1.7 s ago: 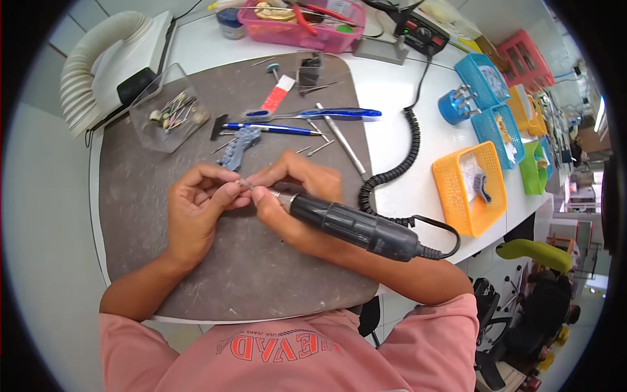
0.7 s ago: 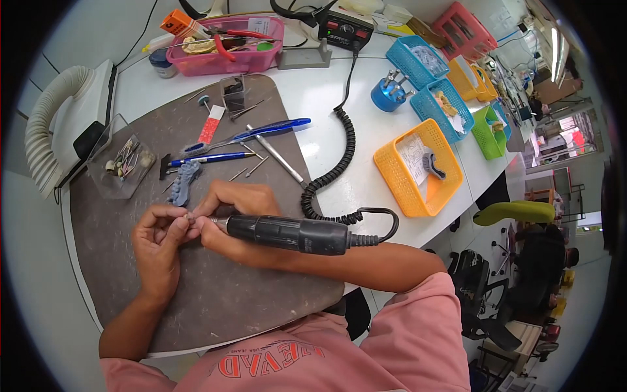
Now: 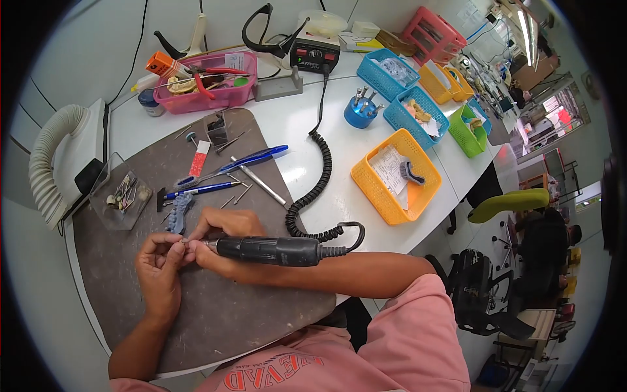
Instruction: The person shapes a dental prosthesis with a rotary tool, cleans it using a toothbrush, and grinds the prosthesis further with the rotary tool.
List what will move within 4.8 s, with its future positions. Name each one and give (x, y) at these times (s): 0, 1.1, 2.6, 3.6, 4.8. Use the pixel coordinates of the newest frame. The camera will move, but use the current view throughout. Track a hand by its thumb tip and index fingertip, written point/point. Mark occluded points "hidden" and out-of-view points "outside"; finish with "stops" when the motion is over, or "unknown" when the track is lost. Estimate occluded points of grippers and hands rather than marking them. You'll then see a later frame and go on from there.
black rotary tool handpiece: (261, 251) (264, 248) (263, 250) (268, 246) (253, 233)
left hand: (178, 241)/(177, 236) (179, 241)/(177, 236) (180, 240)/(178, 235) (179, 242)/(177, 237) (191, 253)/(184, 239)
right hand: (197, 243)/(201, 236) (195, 246)/(204, 239) (196, 244)/(201, 237) (197, 242)/(200, 238) (272, 248)/(276, 218)

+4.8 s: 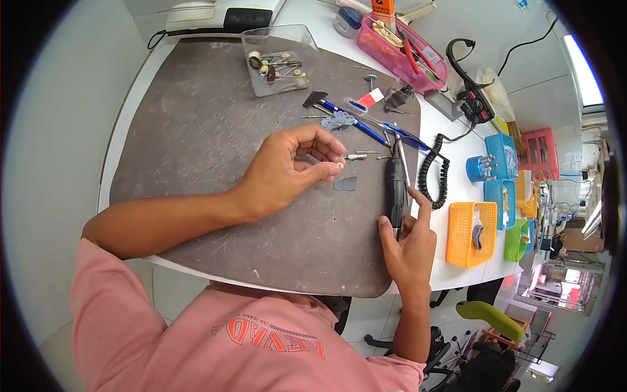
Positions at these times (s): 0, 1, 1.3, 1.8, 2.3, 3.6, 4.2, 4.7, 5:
black rotary tool handpiece: (396, 194) (391, 152) stops
small dental prosthesis: (340, 166) hidden hidden hidden hidden (333, 149) (331, 143) stops
blue toothbrush: (394, 129) (394, 129) (394, 129) (394, 129) (394, 129) (420, 132) (388, 169) (383, 170) (374, 173)
left hand: (338, 168)/(340, 151) (331, 167)/(340, 160) (326, 144)/(326, 161) (328, 162)/(334, 159) (333, 187)/(340, 174) (327, 151)/(330, 145) (324, 143)/(329, 138) (324, 140)/(324, 126) (323, 142)/(323, 125)
right hand: (389, 216)/(406, 196) (380, 180)/(381, 169) (350, 216)/(346, 208) (376, 219)/(378, 212) (357, 210)/(355, 197) (409, 133)/(401, 114) (389, 170)/(379, 148) (383, 172)/(374, 149) (377, 179)/(369, 150)

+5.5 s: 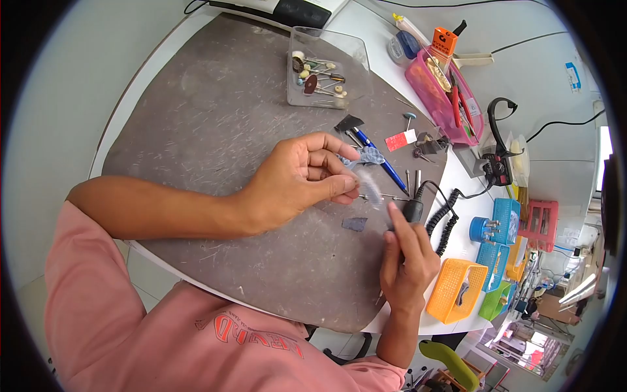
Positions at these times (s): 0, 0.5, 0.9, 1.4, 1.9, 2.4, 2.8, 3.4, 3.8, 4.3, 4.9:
blue toothbrush: (387, 216) (416, 228) (408, 214) (404, 216) (408, 214) (406, 214) (406, 213) (405, 213) (407, 214) (409, 216) (401, 218)
left hand: (353, 180)/(356, 158) (352, 178)/(355, 156) (353, 176)/(359, 168) (353, 169)/(361, 172) (355, 179)/(363, 176) (357, 180)/(363, 177) (354, 179)/(363, 175) (356, 180)/(362, 177) (355, 180)/(362, 174) stops
right hand: (392, 228)/(396, 201) (407, 232)/(425, 206) (407, 221)/(415, 198) (404, 223)/(408, 200) (396, 220)/(408, 200) (397, 219)/(406, 199) (399, 219)/(408, 199) (398, 219)/(406, 199) (399, 218)/(408, 199) (406, 224)/(411, 200) (399, 226)/(403, 199)

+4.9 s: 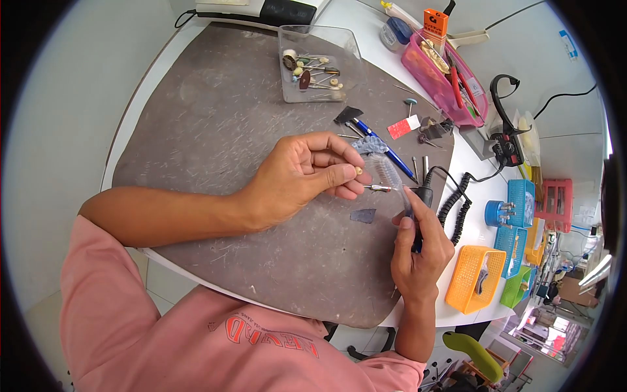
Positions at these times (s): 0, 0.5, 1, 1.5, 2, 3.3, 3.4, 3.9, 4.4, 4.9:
small dental prosthesis: (359, 171) (358, 166) (359, 169) (359, 172) (358, 168) (360, 211) (362, 204) hidden hidden hidden
blue toothbrush: (407, 205) (393, 206) (409, 200) (394, 205) (441, 194) (384, 107) (393, 99) (385, 145) (412, 174) (417, 186)
left hand: (353, 168)/(360, 161) (353, 163)/(360, 161) (355, 169)/(358, 160) (352, 171)/(354, 164) (354, 170)/(353, 164) (357, 210)/(361, 205) (363, 199)/(363, 192) (354, 146)/(353, 125) (349, 195)/(350, 190) (344, 208)/(348, 205)
right hand: (408, 214)/(409, 186) (397, 218)/(397, 186) (409, 211)/(416, 181) (401, 221)/(401, 188) (443, 204)/(454, 180) (406, 129)/(414, 119) (416, 134)/(428, 120) (418, 202)/(429, 181) (442, 252)/(454, 248) (384, 344)/(386, 341)

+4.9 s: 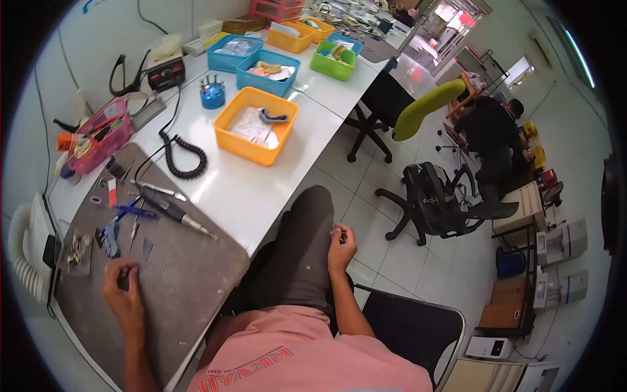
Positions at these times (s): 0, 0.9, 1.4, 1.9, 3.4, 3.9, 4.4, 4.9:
left hand: (131, 267)/(130, 264) (105, 227)/(104, 226) (393, 81)/(393, 80) (415, 64)/(412, 65) (450, 103)/(448, 106) (406, 177)/(402, 178) (313, 220)/(306, 225) (122, 269)/(123, 278)
right hand: (338, 226)/(336, 223) (354, 177)/(353, 178) (405, 194)/(402, 197) (406, 165)/(402, 168) (565, 88)/(561, 84) (565, 64)/(562, 58) unknown

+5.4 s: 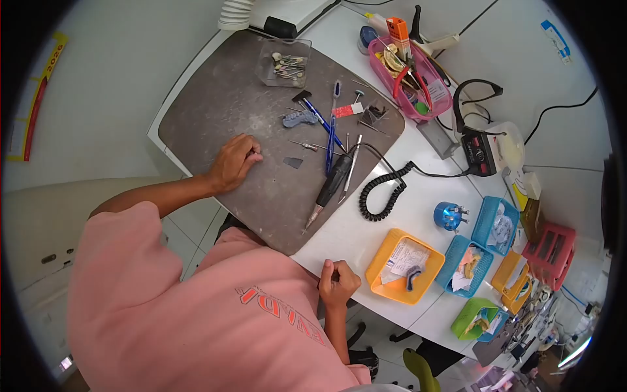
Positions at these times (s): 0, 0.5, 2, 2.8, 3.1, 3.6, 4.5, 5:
black rotary tool handpiece: (333, 182) (333, 182) (341, 185) (339, 191) (341, 202) (333, 204) stops
small dental prosthesis: hidden hidden (308, 170) (317, 135) (318, 132) (318, 128) (315, 134) (314, 135)
left hand: (261, 152)/(253, 148) (264, 151)/(261, 150) (307, 166)/(312, 162) (314, 131)/(317, 130) (314, 127)/(321, 126) (311, 124)/(318, 120) (309, 129)/(315, 126) (309, 129)/(313, 127)
right hand: (328, 256)/(330, 271) (327, 251)/(332, 261) (328, 199)/(333, 217) (327, 141)/(335, 132) (325, 141)/(332, 141) (317, 146)/(326, 143) (311, 143)/(320, 139) (311, 143)/(320, 140)

